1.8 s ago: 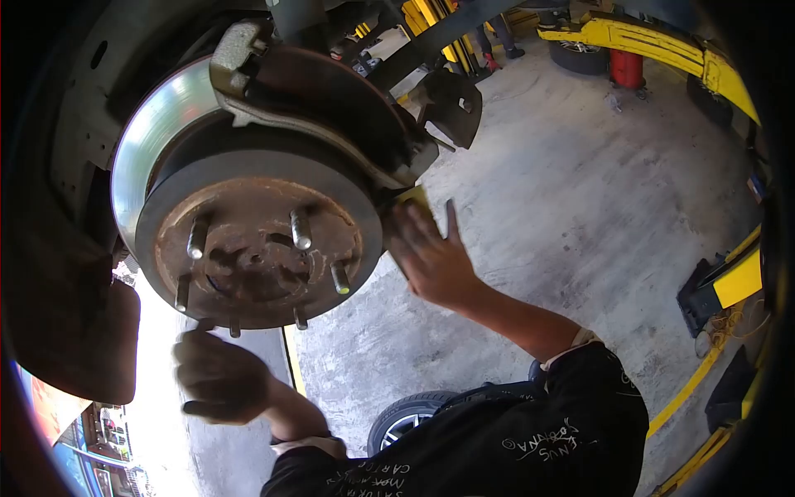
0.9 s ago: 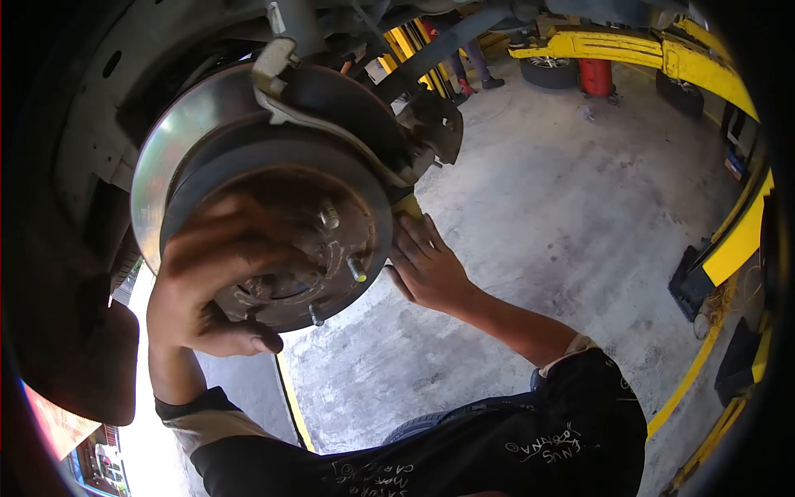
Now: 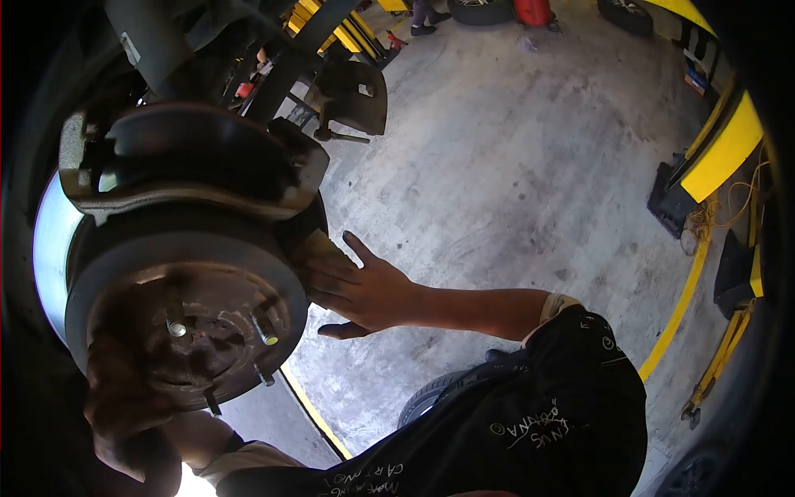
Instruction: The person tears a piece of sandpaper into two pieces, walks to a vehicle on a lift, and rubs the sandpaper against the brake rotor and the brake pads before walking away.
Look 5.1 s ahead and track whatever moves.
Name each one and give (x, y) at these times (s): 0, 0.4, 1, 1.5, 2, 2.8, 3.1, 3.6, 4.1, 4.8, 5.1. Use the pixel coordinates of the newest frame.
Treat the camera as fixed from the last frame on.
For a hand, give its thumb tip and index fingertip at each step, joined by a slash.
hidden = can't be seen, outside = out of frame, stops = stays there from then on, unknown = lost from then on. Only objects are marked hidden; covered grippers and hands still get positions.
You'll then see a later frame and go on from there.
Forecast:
sandpaper piece: (318, 248) (325, 232) (322, 238) (325, 224) (321, 250) (332, 212) (324, 238) hidden hidden (332, 246) (344, 232)
brake rotor with yellow-marked stud: (184, 292) (185, 292) (184, 289) (164, 320) (161, 310) (159, 309) (161, 305) (130, 343) (92, 443) (149, 344) (131, 356)
left hand: outside/(154, 403) outside/(174, 445) outside/(188, 457) (265, 489)/(202, 349) (267, 470)/(249, 349) outside/(161, 376) outside/(134, 381) outside/(134, 419) outside/(104, 422) (233, 471)/(169, 372) (227, 484)/(173, 380)
right hand: (320, 311)/(315, 271) (331, 320)/(311, 281) (330, 315)/(310, 267) (330, 320)/(310, 278) (326, 325)/(304, 281) (325, 313)/(306, 267) (329, 320)/(310, 276) (337, 325)/(318, 284) (315, 333)/(309, 294) (320, 331)/(306, 291) (314, 334)/(308, 305)

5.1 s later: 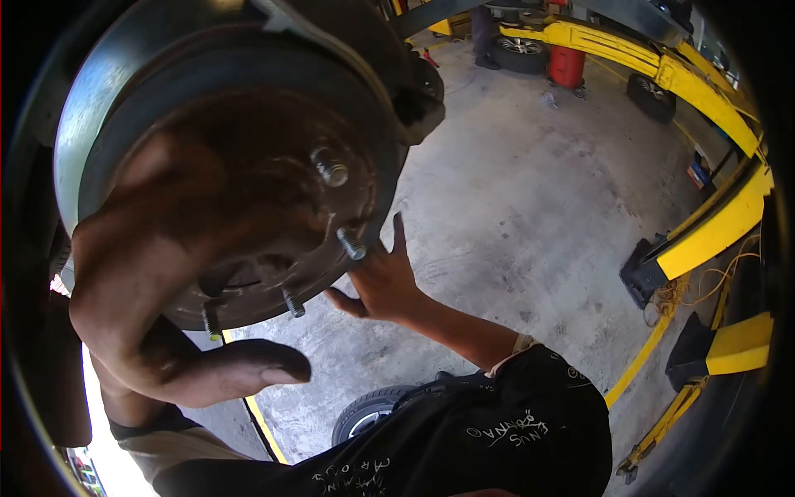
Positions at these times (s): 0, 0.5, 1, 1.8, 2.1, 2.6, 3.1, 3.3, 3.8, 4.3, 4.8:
sandpaper piece: (404, 192) (456, 166) (520, 137) outside (384, 20) (401, 19) (408, 17) (411, 17) (424, 19) (423, 30) (411, 19)
brake rotor with yellow-marked stud: (236, 168) (214, 156) (121, 185) (239, 155) (216, 177) (127, 255) (169, 285) (174, 264) (178, 240) (141, 304) (189, 222)
left hand: (308, 408)/(272, 232) (280, 440)/(241, 214) (212, 450)/(137, 288) (198, 405)/(174, 368) (170, 382)/(168, 376) (107, 313)/(71, 329) (227, 341)/(183, 367) (221, 331)/(189, 364) (222, 313)/(186, 366) (203, 307)/(103, 367) (214, 361)/(179, 363)
right hand: (331, 287)/(336, 255) (337, 280)/(341, 245) (527, 168)/(514, 128) outside outside outside/(355, 3) outside outside outside outside/(377, 9) outside

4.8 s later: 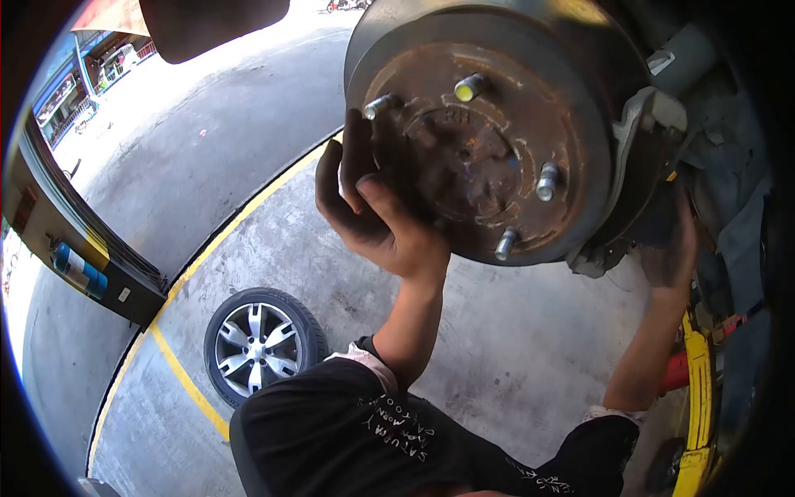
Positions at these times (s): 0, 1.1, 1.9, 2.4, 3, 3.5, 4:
sandpaper piece: (658, 221) hidden hidden (227, 409) (157, 290) (192, 227) (230, 176)
brake rotor with yellow-marked stud: (484, 137) (422, 245) hidden hidden hidden hidden hidden
left hand: (369, 181)/(338, 144) (357, 286)/(294, 265) (206, 491)/(199, 473) (89, 417)/(88, 412) (108, 360)/(110, 364) (146, 232)/(148, 235) (171, 189)/(169, 195)
right hand: (678, 189)/(654, 167) (678, 282)/(682, 255) (329, 436)/(343, 437) (216, 391)/(232, 392) (155, 277)/(164, 286) (176, 315)/(182, 328) (236, 165)/(239, 177)

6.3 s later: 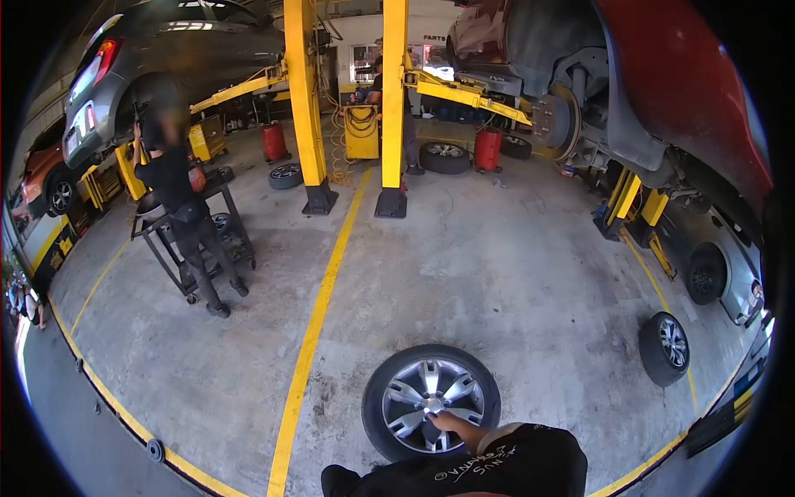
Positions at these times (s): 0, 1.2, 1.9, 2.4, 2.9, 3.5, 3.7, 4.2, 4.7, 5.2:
sandpaper piece: (430, 427) (359, 284) (371, 239) (383, 226) (445, 252) (526, 181) (544, 166) (583, 170) (568, 131) (572, 136)
left hand: (285, 467)/(291, 470) (278, 246)/(282, 244) (309, 211)/(308, 215) (353, 186)/(350, 190) (382, 192)/(380, 195) (482, 162)/(484, 165) (504, 133)/(506, 132) (532, 107)/(537, 99) (526, 95)/(536, 91) (530, 105)/(536, 103)
right hand: (435, 416)/(442, 415) (366, 270)/(370, 284) (381, 230)/(382, 242) (400, 217)/(402, 226) (447, 250)/(452, 260) (519, 179)/(530, 184) (538, 163)/(548, 170) (578, 170)/(587, 171) (562, 139)/(564, 127) (561, 147)/(570, 136)

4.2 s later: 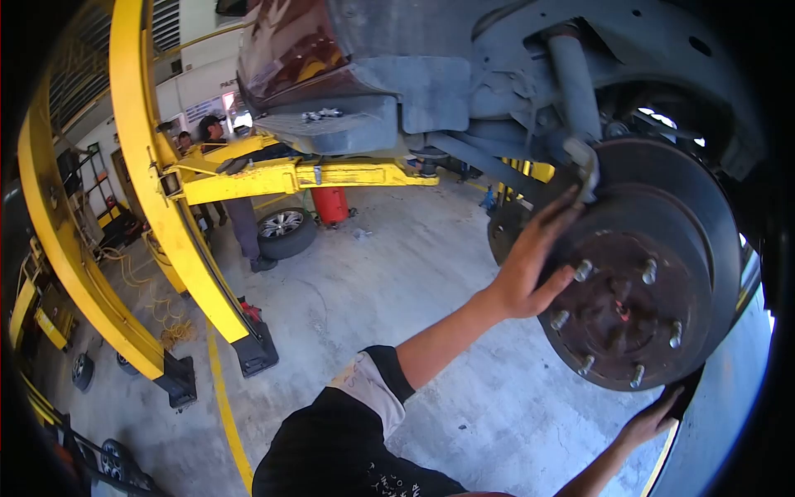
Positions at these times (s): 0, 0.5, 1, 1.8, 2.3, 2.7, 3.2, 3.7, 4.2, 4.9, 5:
sandpaper piece: (682, 393) (699, 356) (701, 364) (723, 227) (661, 161) (678, 179) (681, 180) (736, 284) (680, 381) (664, 395) (667, 393)
brake rotor with red-marked hub: (636, 273) (636, 273) (633, 273) (640, 273) (643, 271) (644, 274) (650, 267) (637, 286) (640, 302) (633, 305) (633, 300)
left hand: (570, 266)/(572, 206) (589, 255)/(608, 194) (640, 354)/(658, 324) (626, 379)/(657, 325) (625, 379)/(656, 330) (625, 375)/(657, 330) (625, 375)/(656, 329) (637, 366)/(665, 330) (648, 367)/(665, 318) (543, 237)/(656, 288) (520, 242)/(647, 274)
right hand: (672, 400)/(683, 383) (672, 374)/(694, 348) (656, 379)/(685, 345) (724, 270)/(706, 225) (691, 221)/(658, 183) (700, 228)/(668, 193) (705, 240)/(680, 188) (702, 330)/(718, 280) (642, 379)/(668, 357) (622, 389)/(657, 375) (624, 391)/(660, 376)

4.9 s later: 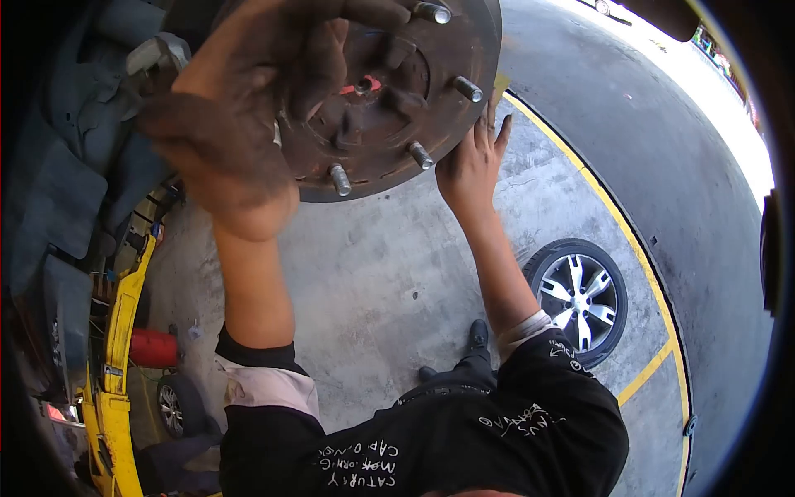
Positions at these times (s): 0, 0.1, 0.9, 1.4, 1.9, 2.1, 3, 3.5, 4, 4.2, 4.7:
sandpaper piece: (499, 89) (500, 86) (499, 121) hidden hidden hidden hidden hidden hidden hidden (331, 212)
brake rotor with red-marked hub: (366, 75) (360, 67) (167, 133) (362, 121) (344, 112) (350, 113) (311, 104) (262, 63) (278, 103) (280, 150) (318, 182)
left hand: (82, 203)/(351, 5) (96, 245)/(318, 12) (203, 298)/(237, 103) (440, 57)/(435, 7) (450, 85)/(448, 32) (453, 80)/(451, 23) (451, 105)/(446, 39) (505, 90)/(444, 4) (506, 74)/(434, 15) (561, 129)/(456, 44) (550, 80)/(470, 53)
right hand: (457, 134)/(470, 88) (462, 132)/(474, 85) (462, 132)/(465, 103) (445, 112)/(450, 88) (404, 139)/(416, 111) (391, 147)/(404, 120) (376, 182)/(414, 150) (341, 226)/(354, 185) (323, 231)/(320, 190) (301, 236)/(286, 195) (337, 233)/(345, 185)

